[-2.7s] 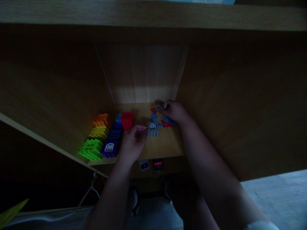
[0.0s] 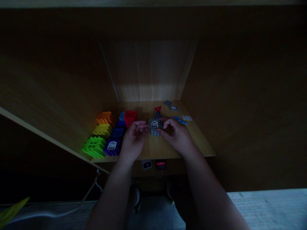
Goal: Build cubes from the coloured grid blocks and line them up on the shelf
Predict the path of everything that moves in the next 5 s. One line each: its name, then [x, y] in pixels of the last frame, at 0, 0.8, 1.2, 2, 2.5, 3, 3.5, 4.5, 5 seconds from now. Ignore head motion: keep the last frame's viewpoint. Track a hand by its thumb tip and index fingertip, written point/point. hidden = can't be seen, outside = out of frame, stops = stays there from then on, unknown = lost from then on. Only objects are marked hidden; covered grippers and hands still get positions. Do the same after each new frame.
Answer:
grey square tile with white window: [173, 108] [173, 108] [173, 108] [173, 108] [172, 108] [171, 108] [165, 100] [147, 132] [150, 138]
left hand: [150, 130]/[145, 124] [149, 131]/[146, 125] [149, 131]/[146, 125] [149, 131]/[146, 126] [149, 130]/[147, 126] [149, 131]/[147, 127] [149, 129]/[148, 126] [144, 127]/[139, 120] [150, 130]/[146, 124]
right hand: [159, 130]/[165, 130] [160, 130]/[165, 129] [160, 130]/[165, 128] [181, 114]/[178, 113] [171, 110]/[170, 110] [169, 112]/[169, 109] [166, 103]/[169, 102] [158, 136]/[155, 135] [154, 145]/[154, 136]

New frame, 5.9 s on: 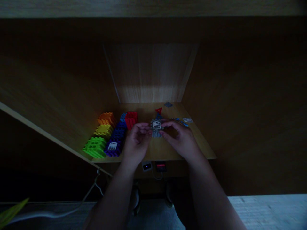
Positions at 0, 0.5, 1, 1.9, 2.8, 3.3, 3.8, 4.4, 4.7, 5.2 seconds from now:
plain grey square tile: [168, 104] [168, 104] [168, 104] [168, 104] [165, 101] [156, 129] [152, 131] [152, 130] [150, 131] [153, 133]
left hand: [152, 131]/[149, 126] [150, 133]/[149, 129] [150, 133]/[149, 129] [149, 132]/[148, 129] [149, 131]/[148, 129] [154, 136]/[150, 121] [151, 137]/[145, 130] [152, 137]/[145, 125] [149, 135]/[146, 128] [153, 138]/[154, 133]
right hand: [161, 132]/[161, 127] [161, 131]/[161, 127] [161, 131]/[160, 125] [169, 111]/[168, 105] [169, 107]/[169, 106] [166, 139]/[166, 135] [162, 136]/[157, 135] [157, 140]/[153, 133] [158, 138]/[154, 135] [155, 141]/[154, 134]

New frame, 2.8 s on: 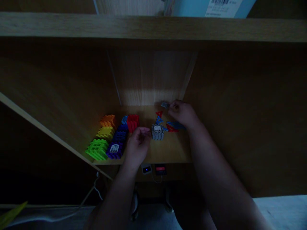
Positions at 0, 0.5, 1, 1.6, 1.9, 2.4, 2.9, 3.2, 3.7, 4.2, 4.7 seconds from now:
plain grey square tile: [165, 105] [158, 132] [153, 134] [154, 133] [152, 134] [155, 136] [154, 133] [156, 132] [158, 129] stops
left hand: [150, 134]/[149, 131] [155, 139]/[151, 124] [153, 140]/[147, 133] [153, 140]/[147, 128] [151, 138]/[148, 131] [154, 141]/[155, 136] [152, 137]/[150, 131] [153, 138]/[151, 133] [151, 134]/[148, 128] [153, 135]/[151, 131] [153, 135]/[151, 131]
right hand: [169, 111]/[169, 109] [167, 142]/[167, 138] [163, 139]/[159, 138] [159, 143]/[155, 136] [160, 141]/[156, 138] [156, 144]/[156, 137] [160, 140]/[158, 137] [161, 140]/[159, 134] [162, 133]/[163, 128] stops

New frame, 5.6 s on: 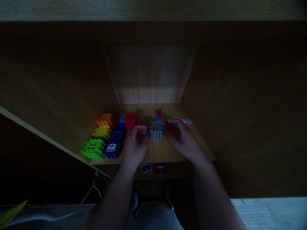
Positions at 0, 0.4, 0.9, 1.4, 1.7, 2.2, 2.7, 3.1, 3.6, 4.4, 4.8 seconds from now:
plain grey square tile: [156, 127] [156, 126] [145, 131] [131, 131] [129, 130] [129, 129] stops
stack of grey square tiles: [156, 132] [156, 131] [144, 136] [131, 136] [129, 134] stops
left hand: [147, 133]/[147, 129] [147, 134]/[147, 130] [182, 177]/[172, 182] [188, 189]/[173, 192] [186, 189]/[176, 191] [184, 190]/[177, 191] [184, 188]/[176, 190] [184, 188]/[176, 190] [184, 188]/[177, 189] [184, 188]/[177, 189] [183, 189]/[175, 191]
right hand: [167, 132]/[167, 122] [159, 139]/[160, 124] [151, 145]/[150, 126] [138, 144]/[137, 126] [135, 143]/[136, 126] [135, 143]/[137, 126] [135, 143]/[136, 127] stops

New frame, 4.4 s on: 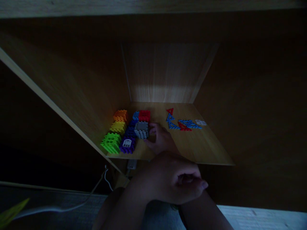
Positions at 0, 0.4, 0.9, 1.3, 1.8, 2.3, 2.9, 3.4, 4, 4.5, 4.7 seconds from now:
blue triangle tile: [173, 126] [173, 126] [171, 126] [169, 130] [171, 133] [174, 137] [172, 136] [173, 135] [172, 136] stops
blue triangle tile: [194, 126] [194, 126] [194, 126] [194, 127] [194, 128] [193, 129] [191, 132] [180, 142] [177, 136] [173, 138] [173, 136]
left hand: [205, 189]/[196, 190] [204, 190]/[195, 191] [178, 153]/[174, 157] [173, 147]/[174, 137] [173, 146]/[173, 139] [172, 146]/[176, 138] [164, 139]/[170, 136] [169, 142]/[173, 134] [169, 141]/[169, 140] stops
right hand: [146, 140]/[148, 126] [146, 140]/[148, 125] [172, 131]/[170, 129] [187, 130]/[182, 126] [192, 132]/[187, 127] [196, 132]/[193, 125] [191, 134]/[189, 134] [182, 138]/[179, 142] [178, 144]/[176, 135] [176, 139]/[174, 135] [177, 139]/[175, 137]

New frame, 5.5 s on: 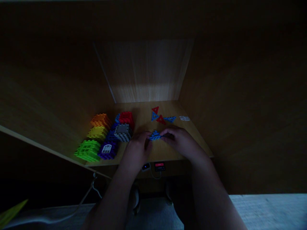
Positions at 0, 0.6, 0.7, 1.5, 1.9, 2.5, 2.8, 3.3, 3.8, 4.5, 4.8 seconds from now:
red triangle tile: [161, 119] [161, 119] [161, 119] [161, 119] [161, 119] [161, 119] [161, 119] [161, 119] [161, 119] [161, 119] [171, 116]
blue triangle tile: [170, 119] [170, 119] [170, 119] [173, 122] [174, 124] [171, 123] [159, 130] [155, 133] stops
right hand: [163, 138]/[160, 137] [162, 137]/[160, 137] [163, 136]/[161, 136] [169, 128]/[170, 128] [180, 128]/[181, 126] [177, 126]/[177, 124] [164, 133]/[166, 130] [161, 136]/[163, 133] [161, 136]/[162, 134] [164, 130]/[161, 126] [170, 126]/[168, 119]

